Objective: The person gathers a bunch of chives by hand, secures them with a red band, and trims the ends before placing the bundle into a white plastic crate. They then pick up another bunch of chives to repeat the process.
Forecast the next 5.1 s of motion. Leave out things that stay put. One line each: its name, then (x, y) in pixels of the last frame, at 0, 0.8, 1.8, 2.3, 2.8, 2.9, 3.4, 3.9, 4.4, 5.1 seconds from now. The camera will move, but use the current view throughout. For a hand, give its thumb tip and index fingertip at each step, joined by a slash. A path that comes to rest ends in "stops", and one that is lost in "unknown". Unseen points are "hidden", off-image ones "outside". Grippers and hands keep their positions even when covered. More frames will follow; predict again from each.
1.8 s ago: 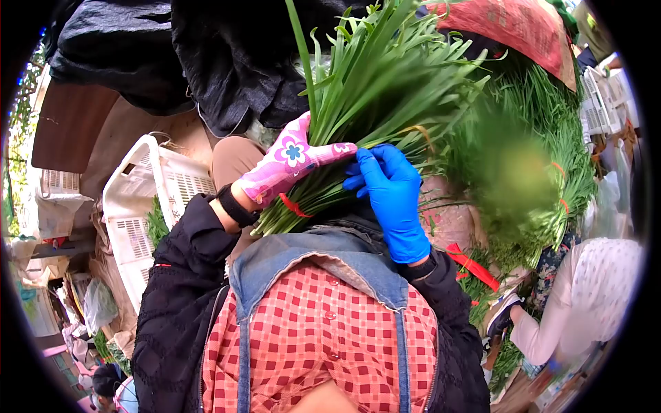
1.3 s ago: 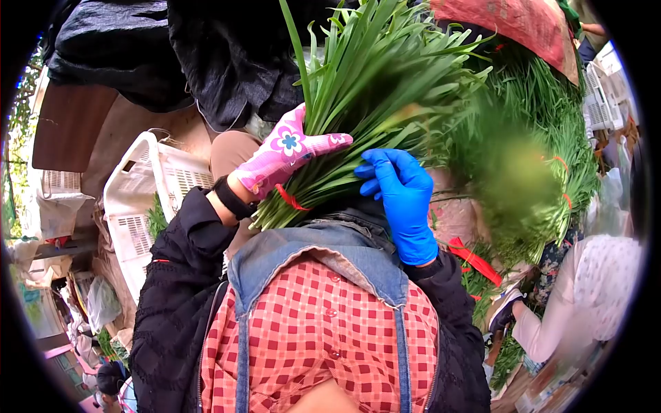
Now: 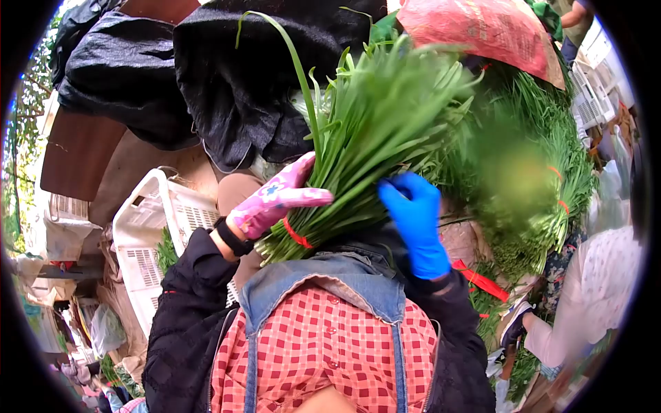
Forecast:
bundle of green chives with red band: (351, 160) (380, 160) (406, 205) (412, 216) (405, 211) (405, 211) (417, 215) (417, 213) (415, 213) (420, 212)
left hand: (332, 189)/(335, 153) (353, 197)/(351, 165) (350, 247)/(390, 230) (377, 269)/(411, 269) (371, 265)/(414, 263) (370, 263)/(414, 264) (370, 262)/(411, 265) (373, 266)/(407, 268) (372, 267)/(407, 267) (378, 280)/(411, 278)
right hand: (380, 182)/(385, 179) (509, 117)/(517, 97) (538, 218)/(529, 210) (508, 273)/(504, 261) (415, 278)/(428, 258) (416, 269)/(426, 256) (482, 291)/(479, 291) (476, 270)/(477, 265) (471, 267)/(465, 265) (420, 238)/(434, 232)

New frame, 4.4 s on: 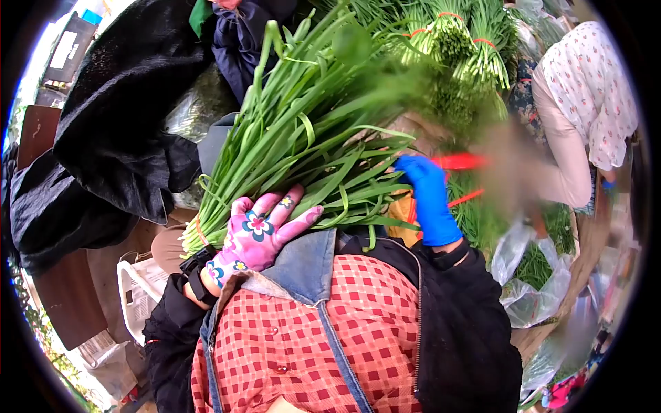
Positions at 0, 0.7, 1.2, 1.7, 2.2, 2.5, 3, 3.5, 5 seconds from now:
bundle of green chives with red band: (289, 150) (279, 147) (302, 143) (299, 144) (301, 143) (299, 146) (316, 144) (308, 146) (294, 152)
left hand: (285, 227)/(317, 207) (281, 241)/(309, 219) (285, 198)/(294, 154) (283, 193)/(295, 162) (284, 192)/(297, 166) (285, 196)/(299, 181) (291, 204)/(304, 190) (289, 204)/(305, 188) (298, 214)/(326, 194)
right hand: (404, 159)/(398, 161) (308, 170)/(318, 155) (329, 196)/(331, 182) (356, 145)/(356, 122) (341, 145)/(341, 135) (395, 137)/(396, 130) (447, 126)/(440, 117) (382, 99)/(387, 74) (415, 89)/(425, 86)

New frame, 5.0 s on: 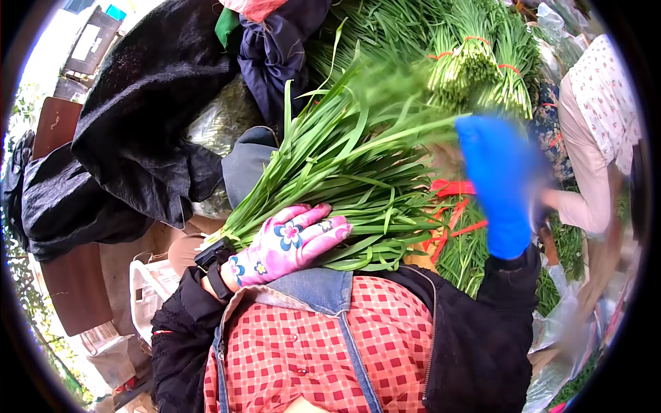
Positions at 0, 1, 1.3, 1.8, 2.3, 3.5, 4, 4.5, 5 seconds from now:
bundle of green chives with red band: (320, 181) (314, 201) (269, 188) (276, 212) (272, 212) (278, 208) (229, 189) (228, 195) (197, 217)
left hand: (320, 242)/(349, 226) (263, 227)/(264, 213) (237, 218)/(224, 200) (255, 247)/(249, 208) (238, 211)/(235, 196) (237, 215)/(240, 206) (194, 212)/(195, 196) (192, 214)/(202, 201) (162, 235)/(170, 221)
right hand: (444, 128)/(454, 124) (350, 216)/(339, 193) (341, 172)/(334, 151) (313, 209)/(305, 194) (309, 230)/(289, 213) (294, 226)/(294, 209) (258, 195)/(267, 187) (265, 202)/(278, 187) (318, 113)/(330, 113)

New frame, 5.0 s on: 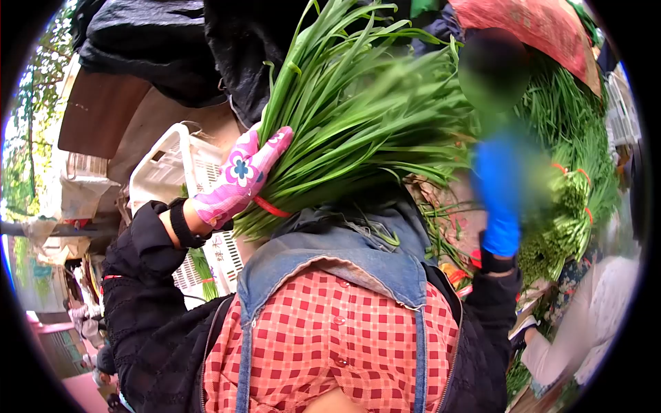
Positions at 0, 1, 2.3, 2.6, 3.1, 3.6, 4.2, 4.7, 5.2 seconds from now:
bundle of green chives with red band: (336, 139) (352, 128) (355, 133) (344, 133) (373, 160) (380, 171) (381, 177) (403, 173) (398, 156)
left hand: (287, 127)/(296, 120) (331, 150)/(324, 122) (289, 161)/(298, 128) (284, 173)/(288, 143) (330, 221)/(358, 195) (333, 221)/(361, 214) (321, 219)/(350, 190) (393, 195)/(413, 151) (390, 225)/(416, 207)
right hand: (483, 144)/(488, 150) (341, 110)/(348, 93) (417, 154)/(408, 150) (419, 153)/(403, 149) (456, 168)/(449, 169) (490, 212)/(495, 198) (420, 208)/(435, 191) (483, 211)/(485, 200) (436, 165)/(443, 144)

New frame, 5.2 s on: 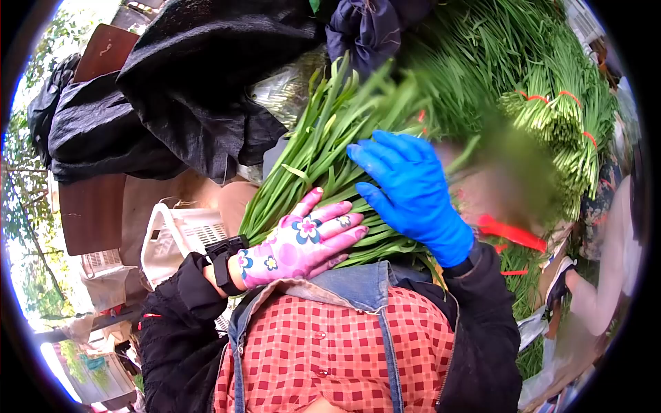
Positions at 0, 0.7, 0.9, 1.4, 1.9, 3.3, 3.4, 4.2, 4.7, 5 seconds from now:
bundle of green chives with red band: (320, 186) (314, 207) (303, 208) (293, 215) (282, 215) (314, 218) (321, 219) (326, 209) (286, 204) (288, 203)
left hand: (343, 254)/(363, 228) (284, 222)/(288, 196) (271, 213)/(281, 201) (269, 222)/(273, 212) (271, 227)/(273, 207) (279, 235)/(279, 201) (285, 240)/(277, 192) (264, 281)/(239, 233) (225, 297)/(238, 243) (232, 295)/(243, 240)
right hand: (363, 181)/(363, 152) (369, 204)/(370, 179) (367, 196)/(365, 172) (316, 137)/(294, 117) (286, 157)/(281, 133) (431, 128)/(439, 93) (469, 151)/(474, 122) (465, 190)/(462, 184) (466, 189)/(457, 185) (456, 188)/(447, 184)

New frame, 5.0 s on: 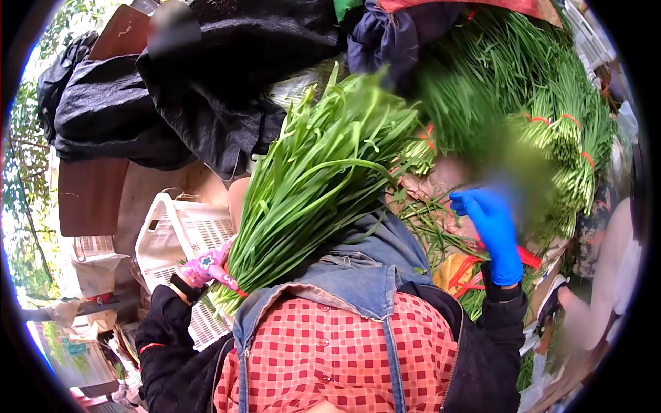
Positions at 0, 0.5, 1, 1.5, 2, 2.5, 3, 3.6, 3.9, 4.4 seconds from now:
bundle of green chives with red band: (299, 201) (296, 204) (293, 206) (299, 208) (270, 226) (199, 191) (113, 216) (157, 257) (151, 269) (127, 264)
left hand: (236, 289)/(250, 235) (237, 289)/(252, 233) (234, 287)/(251, 233) (238, 284)/(253, 233) (215, 278)/(248, 241) (132, 226)/(169, 220) (98, 248)/(76, 240) (147, 300)/(133, 284) (137, 286)/(113, 282) (165, 296)/(158, 286)
right hand: (463, 197)/(455, 193) (430, 198)/(424, 181) (370, 163)/(358, 155) (350, 165)/(358, 161) (343, 221)/(302, 164) (256, 193)/(219, 149) (164, 196)/(127, 147) (172, 231)/(161, 199) (137, 268)/(129, 253) (121, 233)/(102, 227)

